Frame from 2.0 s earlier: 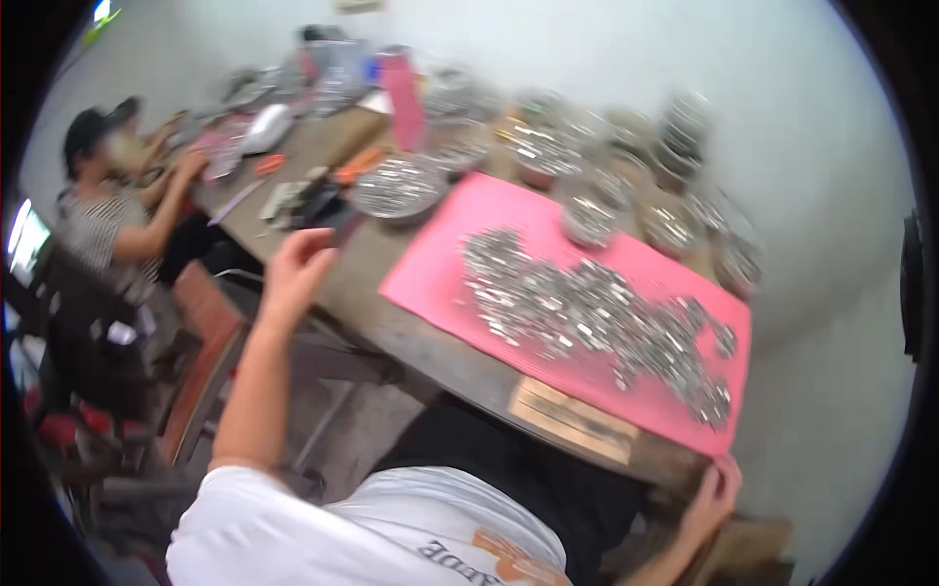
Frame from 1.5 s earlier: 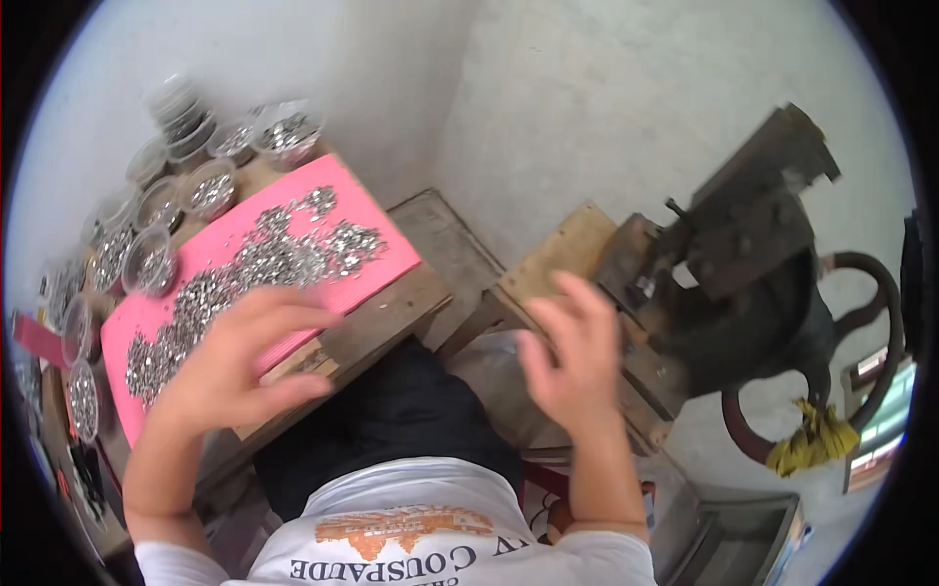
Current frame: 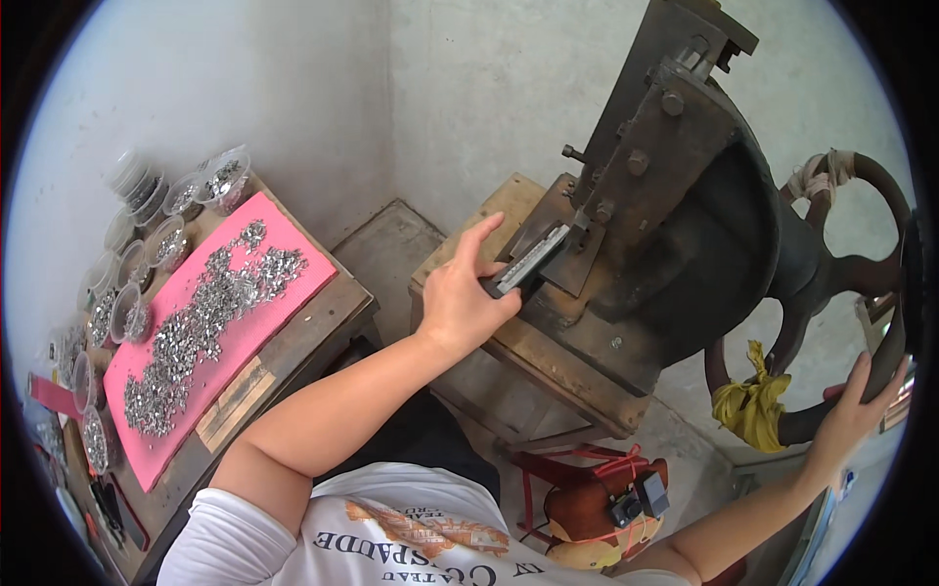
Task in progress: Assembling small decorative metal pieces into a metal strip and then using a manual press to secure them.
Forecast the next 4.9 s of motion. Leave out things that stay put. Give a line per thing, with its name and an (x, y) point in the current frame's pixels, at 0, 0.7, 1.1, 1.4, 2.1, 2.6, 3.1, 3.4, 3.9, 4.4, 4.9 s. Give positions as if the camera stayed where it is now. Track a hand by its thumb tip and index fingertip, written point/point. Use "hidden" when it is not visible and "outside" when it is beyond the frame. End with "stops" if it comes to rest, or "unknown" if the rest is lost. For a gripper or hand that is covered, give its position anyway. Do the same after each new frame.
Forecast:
hinged metal strip mold: (528, 261) (541, 248) (546, 238) (556, 240) (397, 398) (181, 470) (232, 422) (243, 403) (221, 425) (217, 426) (212, 414)
press handwheel with yellow rag: (816, 286) (797, 287) (801, 290) (804, 292) (787, 336) (787, 336) (787, 336) (787, 336) hidden hidden hidden
left hand: (508, 295)/(490, 216) (543, 276)/(520, 205) (544, 259)/(517, 188) (554, 265)/(516, 188) (393, 425)/(402, 363) (249, 512)/(182, 421) (250, 461)/(227, 419) (249, 447)/(225, 417) (185, 487)/(180, 474) (193, 489)/(179, 479) (233, 430)/(203, 397)
right hand: (869, 355)/(899, 348) (786, 410)/(830, 429) unknown

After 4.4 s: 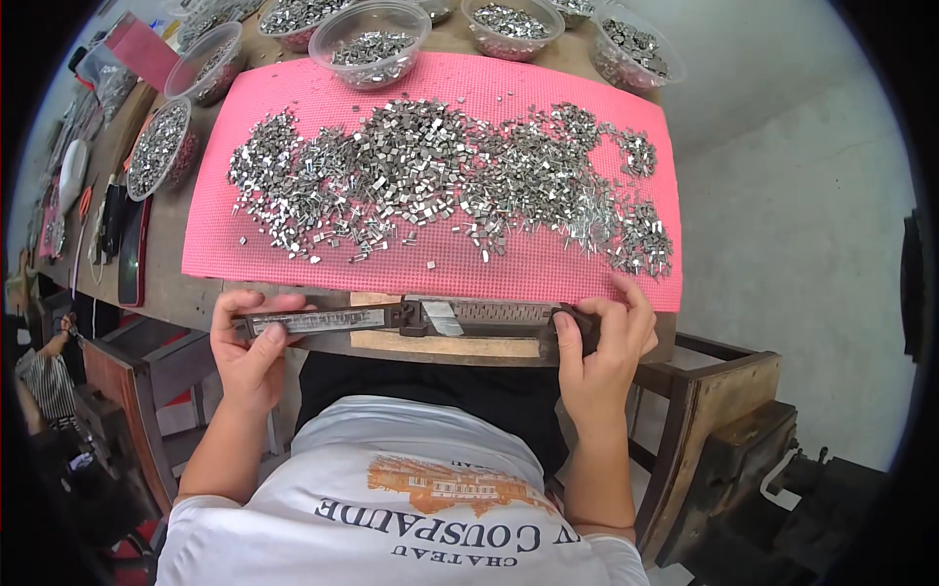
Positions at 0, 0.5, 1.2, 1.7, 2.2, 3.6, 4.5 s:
hinged metal strip mold: (411, 318) (428, 309) (490, 317) (420, 309) (420, 309) (432, 322) (471, 295)
left hand: (271, 331)/(255, 299) (425, 334)/(436, 277) (466, 347)/(492, 308) outside outside (388, 353)/(395, 316) (512, 251)/(538, 219)
right hand: (559, 318)/(581, 307) (541, 325)/(552, 316) (669, 70)/(680, 46) (631, 330)/(634, 317) (627, 333)/(630, 326) (543, 345)/(572, 314) (592, 289)/(599, 284)

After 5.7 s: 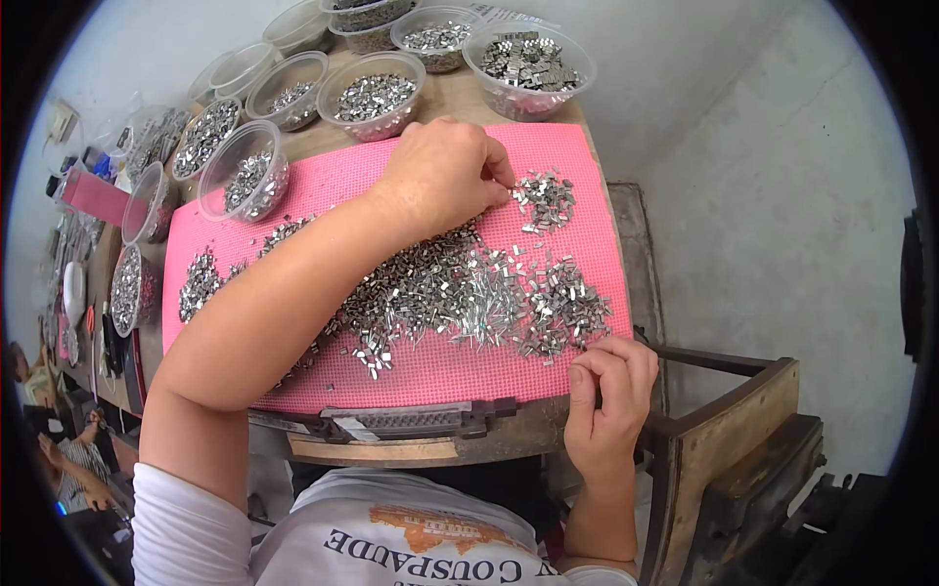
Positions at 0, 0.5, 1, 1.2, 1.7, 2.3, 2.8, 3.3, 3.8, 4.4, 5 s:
left hand: (496, 194)/(499, 187) (415, 152)/(422, 136) (388, 207)/(389, 197) (391, 207)/(388, 201) (383, 202)/(374, 196) (418, 372)/(418, 361) (438, 426)/(442, 416) (448, 424)/(451, 415) (369, 222)/(359, 195) (380, 181)/(385, 174) (378, 184)/(386, 177)
right hand: (572, 367)/(582, 358) (566, 367)/(576, 360) (567, 365)/(574, 358) (567, 369)/(576, 361) (569, 372)/(573, 364) (518, 417)/(517, 407) (479, 419)/(475, 412) (483, 424)/(476, 410) (426, 206)/(431, 193) (425, 175)/(429, 170) (498, 424)/(493, 418)

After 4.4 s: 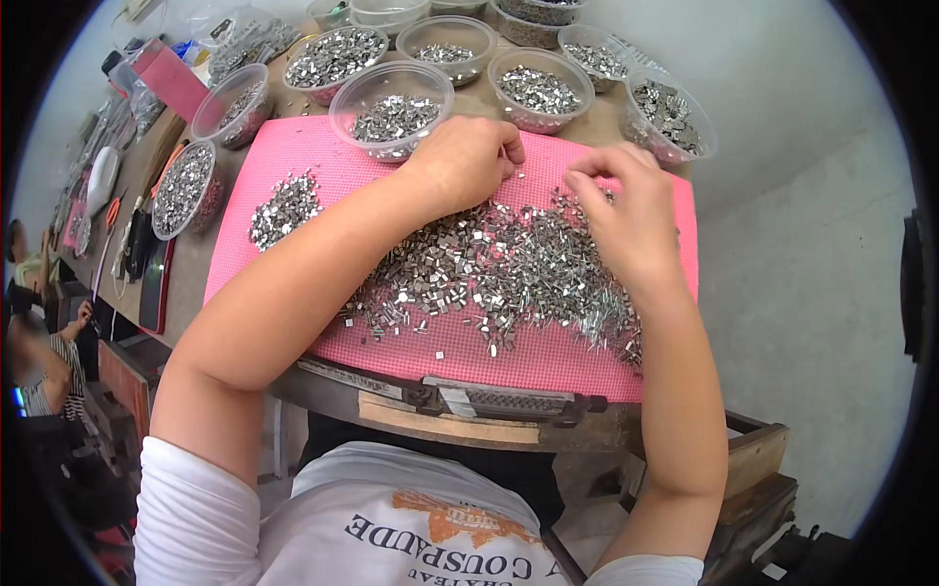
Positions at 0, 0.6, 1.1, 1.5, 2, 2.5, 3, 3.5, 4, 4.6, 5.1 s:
hinged metal strip mold: (437, 397) (437, 397) (437, 397) (437, 397) (437, 397) (437, 397) (452, 404) (466, 389) (437, 407) (422, 397) (381, 394)
left hand: (509, 168)/(512, 162) (502, 169)/(508, 165) (503, 161)/(516, 165) (514, 192)/(510, 182) (508, 412)/(523, 400) (511, 415)/(541, 389) (439, 419)/(471, 400) (374, 382)/(371, 340) (362, 388)/(360, 359) (348, 382)/(345, 346) (295, 308)/(299, 277)
right hand: (572, 181)/(577, 178) (576, 414)/(579, 408) (539, 410)/(543, 400) (551, 416)/(553, 399) (568, 406)/(584, 386) (548, 435)/(567, 395) (578, 424)/(587, 390) (589, 421)/(596, 388) (584, 430)/(600, 403) (570, 424)/(587, 387) (517, 426)/(523, 376)

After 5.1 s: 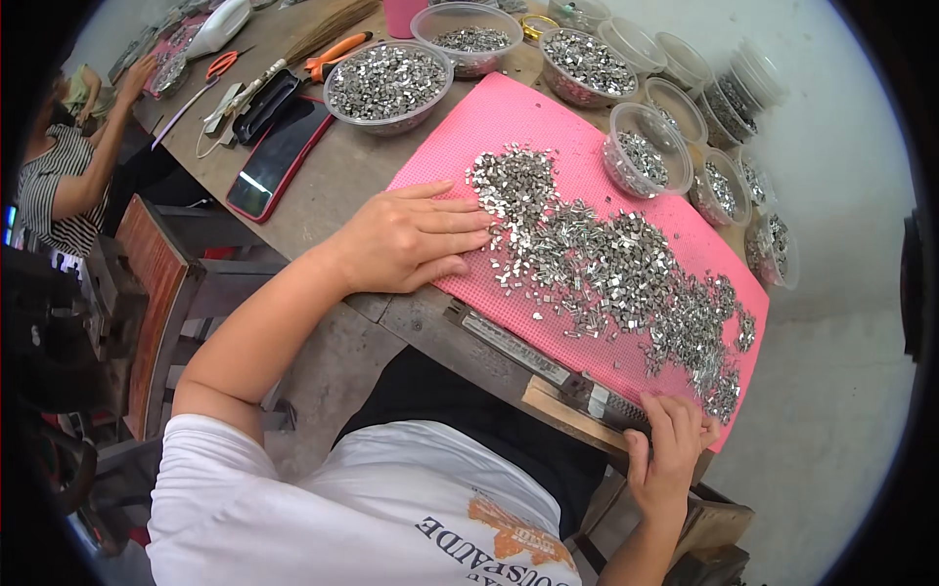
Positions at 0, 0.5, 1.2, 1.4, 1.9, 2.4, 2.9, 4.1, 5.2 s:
left hand: (459, 271)/(480, 244) (449, 271)/(462, 245) (463, 274)/(487, 256) (451, 275)/(478, 264) (433, 258)/(455, 245) (417, 260)/(446, 244) (458, 262)/(462, 244) (439, 271)/(448, 265) (453, 257)/(460, 251)
right hand: (621, 436)/(644, 398) outside outside (555, 427)/(550, 430) (518, 249)/(505, 237) (510, 248)/(506, 244) (564, 276)/(564, 262) (615, 423)/(624, 414) (605, 416)/(614, 406)

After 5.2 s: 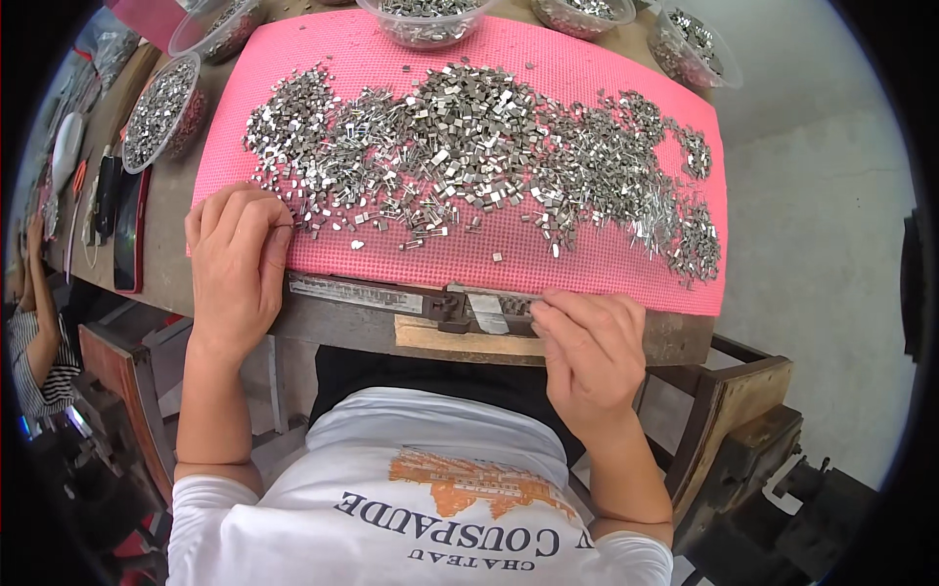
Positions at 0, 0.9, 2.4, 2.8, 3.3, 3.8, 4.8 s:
left hand: (281, 225)/(280, 216) (481, 322)/(496, 307) (302, 235)/(302, 221) (312, 221)/(301, 219) (311, 224)/(302, 215) (299, 233)/(292, 225) (454, 309)/(461, 301)
right hand: (543, 326)/(541, 312) (550, 318)/(561, 299) (444, 323)/(434, 294) (443, 302)/(435, 280) (404, 253)/(399, 240) (356, 247)/(362, 245) (561, 325)/(568, 314)

